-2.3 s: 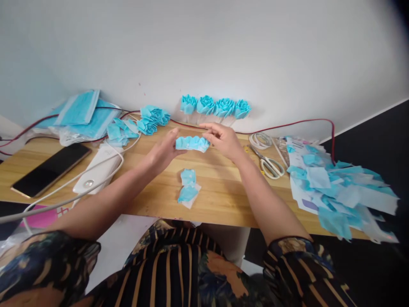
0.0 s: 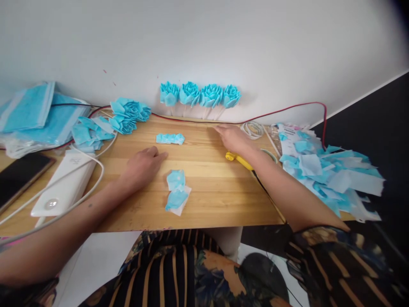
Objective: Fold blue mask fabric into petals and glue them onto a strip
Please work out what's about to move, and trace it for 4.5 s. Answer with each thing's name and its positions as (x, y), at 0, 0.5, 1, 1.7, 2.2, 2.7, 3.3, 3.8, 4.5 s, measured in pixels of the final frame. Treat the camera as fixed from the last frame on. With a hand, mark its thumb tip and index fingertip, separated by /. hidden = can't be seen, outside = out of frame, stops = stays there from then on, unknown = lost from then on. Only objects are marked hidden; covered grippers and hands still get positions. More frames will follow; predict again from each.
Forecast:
left hand: (161, 160)/(165, 159) (160, 160)/(165, 158) (159, 160)/(164, 158) (189, 276)/(201, 281) (207, 235)/(212, 237) (212, 239)/(214, 241) (178, 224)/(181, 230) (137, 242)/(153, 238) (175, 152)/(172, 162)
right hand: (222, 135)/(212, 129) (218, 147)/(205, 144) (217, 192)/(201, 188) (215, 190)/(209, 170) (225, 244)/(210, 212) (211, 194)/(212, 198) (184, 217)/(180, 215) (178, 215)/(169, 221) (202, 183)/(196, 184)

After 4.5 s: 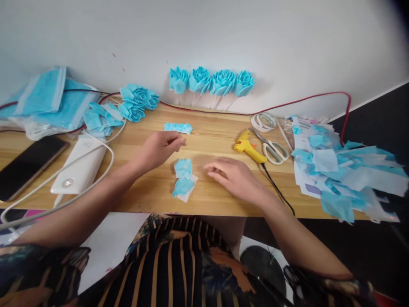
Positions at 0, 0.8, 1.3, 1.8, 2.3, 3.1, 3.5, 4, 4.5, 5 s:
blue and white fabric square: (183, 168) (189, 154) (195, 148) (208, 133) (213, 131) (203, 128) (193, 127) (195, 133) stops
blue and white fabric piece: (185, 188) (185, 188) (189, 167) (190, 168) (188, 161) (192, 176) stops
left hand: (184, 139)/(180, 150) (189, 162)/(191, 158) (181, 168)/(188, 174) (183, 161)/(190, 156) (183, 159)/(187, 136) (203, 116)/(202, 126) (192, 122)/(189, 128) (203, 139)/(197, 117) (187, 119)/(187, 111) (193, 124)/(191, 129)
right hand: (209, 171)/(203, 173) (195, 153)/(195, 156) (201, 147)/(202, 149) (216, 134)/(216, 136) (220, 133)/(217, 131) (210, 128)/(209, 130) (205, 125)/(194, 130) (197, 138)/(200, 145) (201, 136)/(201, 140) (204, 132)/(201, 139)

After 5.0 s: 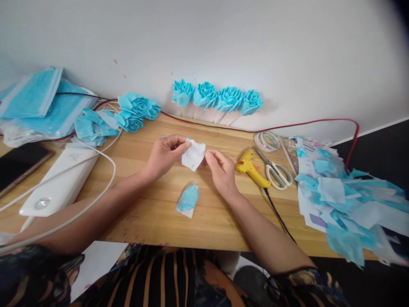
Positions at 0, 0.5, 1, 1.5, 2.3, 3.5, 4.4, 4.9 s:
left hand: (194, 144)/(191, 148) (197, 150)/(192, 154) (197, 144)/(193, 155) (197, 144)/(197, 147) (195, 144)/(188, 152) (191, 148)/(189, 130) (197, 154)/(196, 136) (196, 153)/(189, 158)
right hand: (205, 153)/(200, 158) (210, 151)/(206, 157) (212, 150)/(208, 154) (207, 153)/(203, 155) (207, 154)/(202, 155) (210, 150)/(208, 135) (201, 156)/(208, 133) (205, 153)/(212, 132)

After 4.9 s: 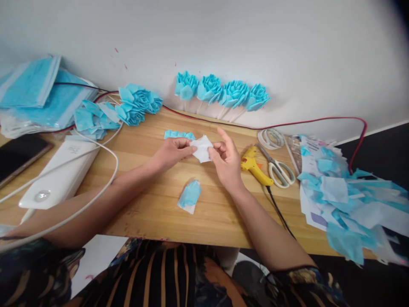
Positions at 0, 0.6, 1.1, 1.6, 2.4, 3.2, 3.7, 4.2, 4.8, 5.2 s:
blue and white fabric square: (202, 149) (196, 156) (196, 143) (198, 143) (195, 143) (206, 144) (198, 143) stops
left hand: (199, 149)/(191, 154) (200, 153)/(201, 150) (197, 141)/(197, 142) (198, 143)/(199, 143) (195, 146)/(194, 128) (203, 148)/(204, 146) (196, 144)/(194, 147) (201, 149)/(197, 149) (201, 152)/(195, 154) (201, 152)/(194, 154)
right hand: (209, 149)/(216, 127) (205, 153)/(204, 133) (202, 155)/(203, 148) (206, 150)/(207, 151) (209, 148)/(211, 144) (204, 151)/(211, 130) (214, 149)/(214, 129) (204, 155)/(201, 156) (205, 152)/(206, 152) (207, 149)/(207, 139)

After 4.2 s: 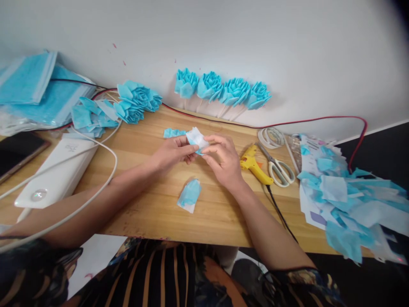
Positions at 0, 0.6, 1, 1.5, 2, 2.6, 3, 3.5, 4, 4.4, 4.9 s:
blue and white fabric square: (197, 141) (198, 142) (199, 143) (201, 147) (206, 144) (206, 153) (203, 152) (201, 156) (200, 153) (197, 152) (200, 151)
left hand: (201, 148)/(196, 148) (201, 151)/(195, 153) (201, 151)/(194, 152) (201, 153)/(195, 152) (203, 149)/(197, 157) (202, 153)/(197, 161) (201, 150)/(197, 158) (201, 149)/(195, 159) (203, 145)/(194, 159) (200, 145)/(193, 153) (200, 145)/(194, 154)
right hand: (204, 153)/(201, 154) (205, 150)/(206, 151) (207, 148)/(207, 137) (201, 155)/(203, 134) (204, 151)/(206, 132) (207, 150)/(209, 150) (211, 145)/(211, 137) (210, 149)/(208, 149) (208, 150)/(203, 152) (210, 152)/(206, 148) (213, 145)/(212, 136)

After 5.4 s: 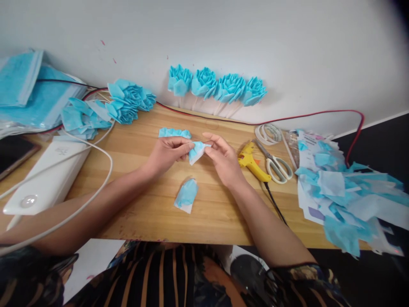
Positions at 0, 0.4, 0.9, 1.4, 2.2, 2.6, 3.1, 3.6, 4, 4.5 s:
left hand: (196, 146)/(192, 153) (196, 145)/(193, 152) (197, 139)/(192, 155) (199, 149)/(192, 156) (195, 142)/(190, 151) (198, 146)/(193, 153) (198, 144)/(193, 152) (197, 145)/(193, 152) (193, 134)/(193, 149) (200, 147)/(194, 155)
right hand: (205, 146)/(202, 135) (196, 153)/(196, 134) (200, 152)/(200, 132) (199, 153)/(198, 135) (201, 147)/(204, 152) (200, 149)/(204, 154) (202, 147)/(205, 152) (196, 151)/(200, 134) stops

